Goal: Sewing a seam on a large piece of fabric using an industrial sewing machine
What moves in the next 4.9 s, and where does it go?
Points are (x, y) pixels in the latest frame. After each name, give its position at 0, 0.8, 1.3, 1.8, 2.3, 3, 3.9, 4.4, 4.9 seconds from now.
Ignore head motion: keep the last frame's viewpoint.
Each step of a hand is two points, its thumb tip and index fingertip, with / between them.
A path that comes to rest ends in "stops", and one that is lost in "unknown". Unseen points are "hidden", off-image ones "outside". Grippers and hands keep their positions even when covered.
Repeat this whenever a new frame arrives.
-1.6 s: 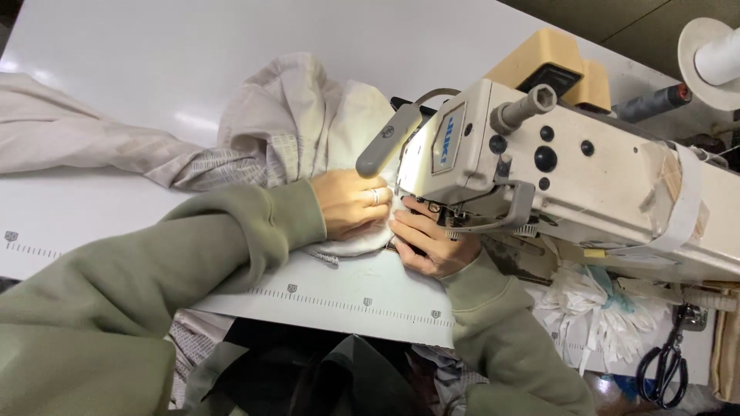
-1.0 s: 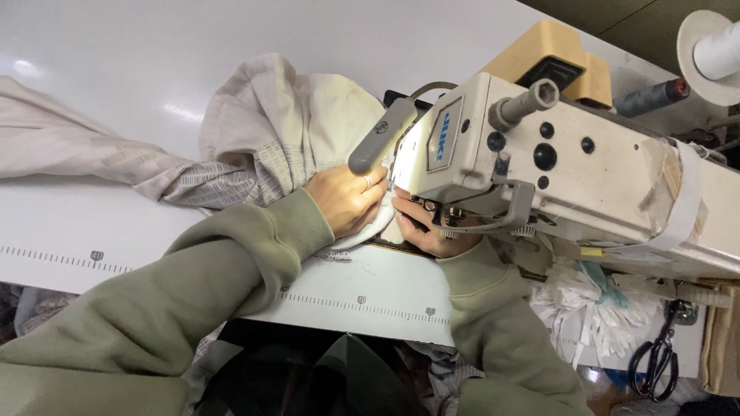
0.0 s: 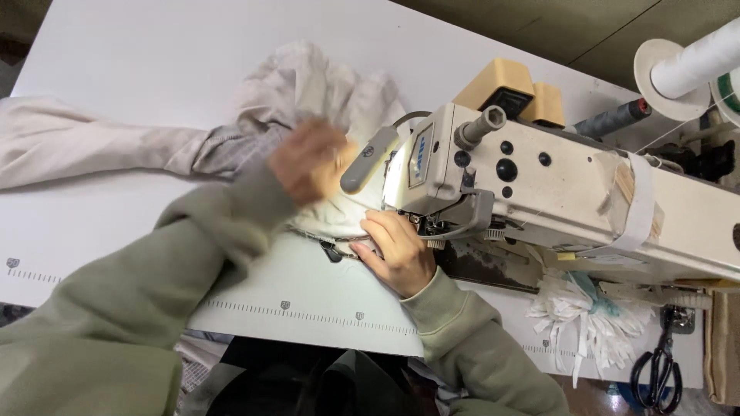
large pale patterned fabric: (283, 133) (267, 139) (272, 146) (259, 157) (281, 149) (278, 150) (256, 172) (202, 227) (180, 252)
small metal thread snips: (504, 256) (504, 256) (504, 256) (504, 256) (504, 256) (504, 256) (504, 256) (504, 256) (441, 276)
left hand: (356, 166)/(363, 154) (362, 208)/(354, 204) (357, 216)/(363, 205) (379, 243)/(378, 235) (367, 223)/(364, 218) (371, 207)/(376, 200) (379, 241)/(368, 220) (270, 269)/(275, 283) (278, 310)/(276, 291)
right hand: (353, 242)/(361, 221) (376, 220)/(378, 204) (388, 216)/(385, 209) (372, 254)/(366, 244) (378, 250)/(371, 241) (388, 237)/(380, 220) (397, 233)/(394, 225) (337, 305)/(352, 263) (494, 259)/(493, 243)

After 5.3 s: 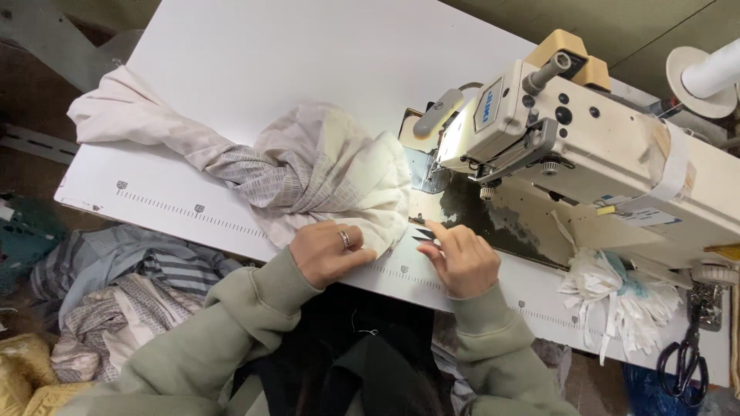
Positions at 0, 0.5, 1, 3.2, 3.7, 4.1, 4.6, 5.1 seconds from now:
large pale patterned fabric: (289, 176) (282, 179) (288, 202) (172, 68) (252, 66) (265, 64) (312, 121) (361, 202)
small metal thread snips: (430, 235) (448, 228) (502, 227) stops
left hand: (364, 251)/(372, 256) (361, 262)/(359, 265) (305, 293)/(301, 289) outside (171, 58)/(160, 51) outside (284, 133)/(300, 117) (400, 251)/(414, 215)
right hand: (421, 246)/(429, 220) (432, 229)/(447, 215) (387, 245)/(377, 248) (354, 143)/(346, 120) (357, 132)/(369, 114) (318, 165)/(341, 128) (403, 321)/(392, 288) (509, 384)/(512, 384)

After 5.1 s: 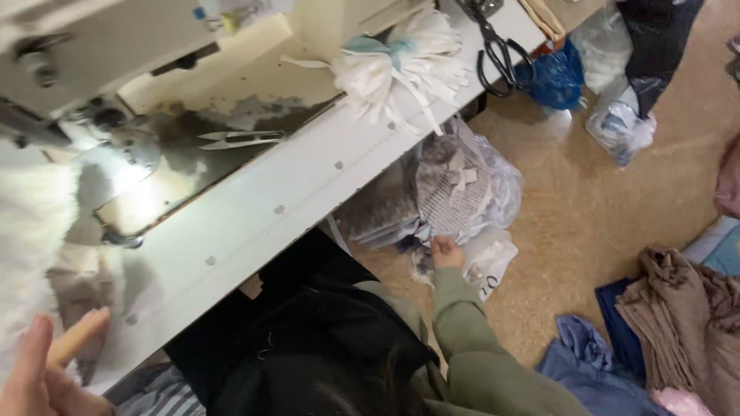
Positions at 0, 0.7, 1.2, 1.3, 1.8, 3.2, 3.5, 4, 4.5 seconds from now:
large pale patterned fabric: (35, 248) (35, 248) (35, 248) (35, 248) (35, 248) (35, 248) outside outside outside
small rounded patterned fabric piece: (449, 187) (469, 211) (505, 199) (471, 196) (148, 237) (129, 275) (105, 306) (132, 262) (132, 262)
left hand: (63, 369)/(35, 320) (231, 314)/(271, 288) (287, 303)/(283, 276) (305, 326)/(269, 263) (172, 310)/(143, 283) (95, 322)/(40, 326) outside outside unknown
right hand: (432, 241)/(435, 238) (428, 221)/(447, 207) (508, 192)/(507, 186) (437, 211)/(434, 202) (169, 271)/(154, 266) (250, 282)/(205, 254) (197, 310)/(152, 282) outside outside

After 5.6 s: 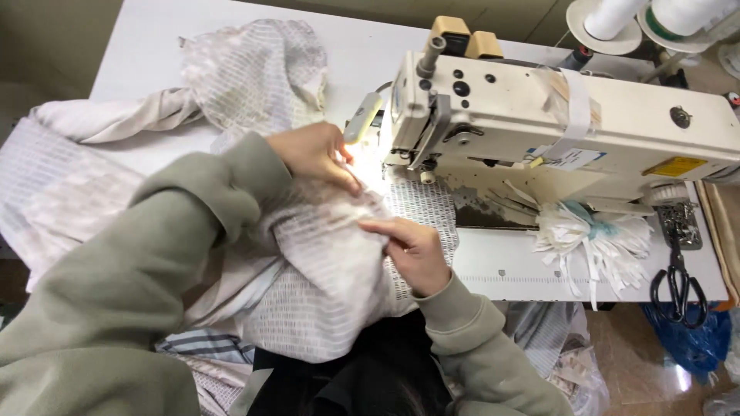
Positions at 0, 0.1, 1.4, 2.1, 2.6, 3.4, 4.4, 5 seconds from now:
large pale patterned fabric: (260, 225) (269, 241) (276, 262) (291, 269) (293, 273) (291, 248) (259, 196) (254, 192)
small rounded patterned fabric piece: (422, 225) (422, 225) hidden hidden hidden hidden hidden (388, 237)
left hand: (351, 191)/(346, 177) (359, 202)/(347, 191) (377, 199)/(372, 190) (380, 204)/(368, 189) (376, 205)/(371, 188) (394, 153)/(384, 142) (410, 239)/(395, 192) (379, 192)/(367, 199)
right hand: (385, 237)/(362, 220) (402, 227)/(387, 225) (402, 240)/(380, 224) (414, 246)/(394, 223) (410, 233)/(393, 220) (388, 210)/(374, 193) (390, 208)/(378, 195) (409, 219)/(405, 212)

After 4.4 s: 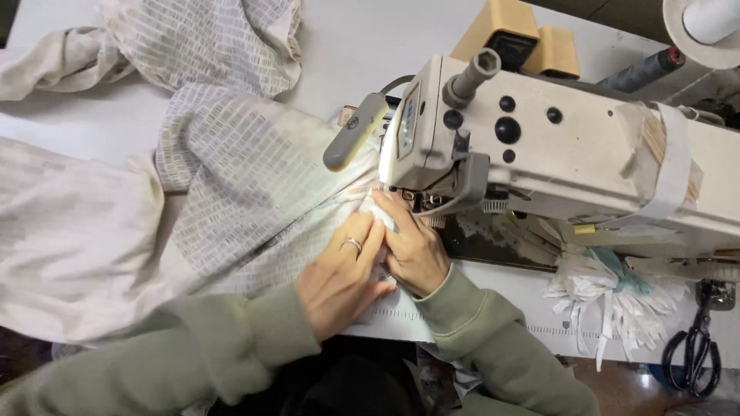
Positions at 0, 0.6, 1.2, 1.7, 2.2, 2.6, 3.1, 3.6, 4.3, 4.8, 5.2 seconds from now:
large pale patterned fabric: (214, 191) (210, 204) (221, 192) (220, 187) (221, 181) (223, 160) (211, 152) stops
small rounded patterned fabric piece: hidden (354, 296) (368, 272) (365, 267) (355, 285) (333, 285) (327, 278) (334, 275) (331, 277) (327, 280) (338, 276)
left hand: (394, 284)/(382, 224) (364, 212)/(348, 217) (377, 207)/(372, 221) (378, 206)/(380, 218) (378, 226)/(383, 215) (372, 244)/(387, 223) (368, 232)/(382, 211) (366, 210)/(370, 202) (376, 202)/(365, 209) (375, 213)/(369, 212) (368, 209)/(361, 210)
right hand: (374, 238)/(362, 218) (395, 266)/(391, 256) (303, 337)/(317, 314) (288, 330)/(312, 319) (388, 248)/(387, 244) (399, 244)/(392, 222) (399, 231)/(392, 208) (374, 267)/(369, 239) (354, 284)/(351, 255) (358, 276)/(356, 256) (359, 275)/(358, 251)

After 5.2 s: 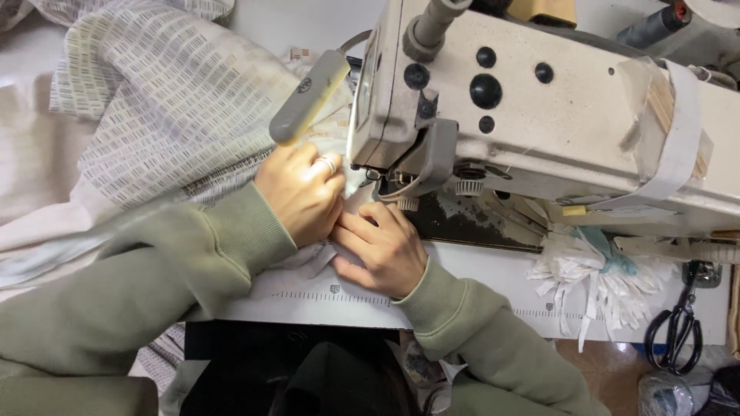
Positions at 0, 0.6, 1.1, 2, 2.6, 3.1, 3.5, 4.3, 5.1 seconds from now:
large pale patterned fabric: (156, 127) (155, 132) (158, 130) (174, 176) (148, 155) (160, 136) (159, 133) stops
small rounded patterned fabric piece: (306, 257) (315, 244) (304, 252) (338, 226) (322, 227) (319, 239) (315, 238) (310, 242) (304, 257)
left hand: (339, 186)/(332, 187) (340, 175)/(329, 169) (349, 183)/(339, 183) (345, 265)/(325, 224) (312, 189)/(302, 181) (333, 180)/(346, 176) (367, 173)/(335, 174) (359, 181)/(349, 178) (355, 184)/(356, 179)
right hand: (329, 256)/(328, 231) (329, 246)/(333, 219) (326, 248)/(332, 225) (358, 229)/(352, 223) (300, 282)/(299, 246) (228, 340)/(237, 306) (228, 337)/(241, 305) (227, 344)/(232, 311) (339, 266)/(335, 244)

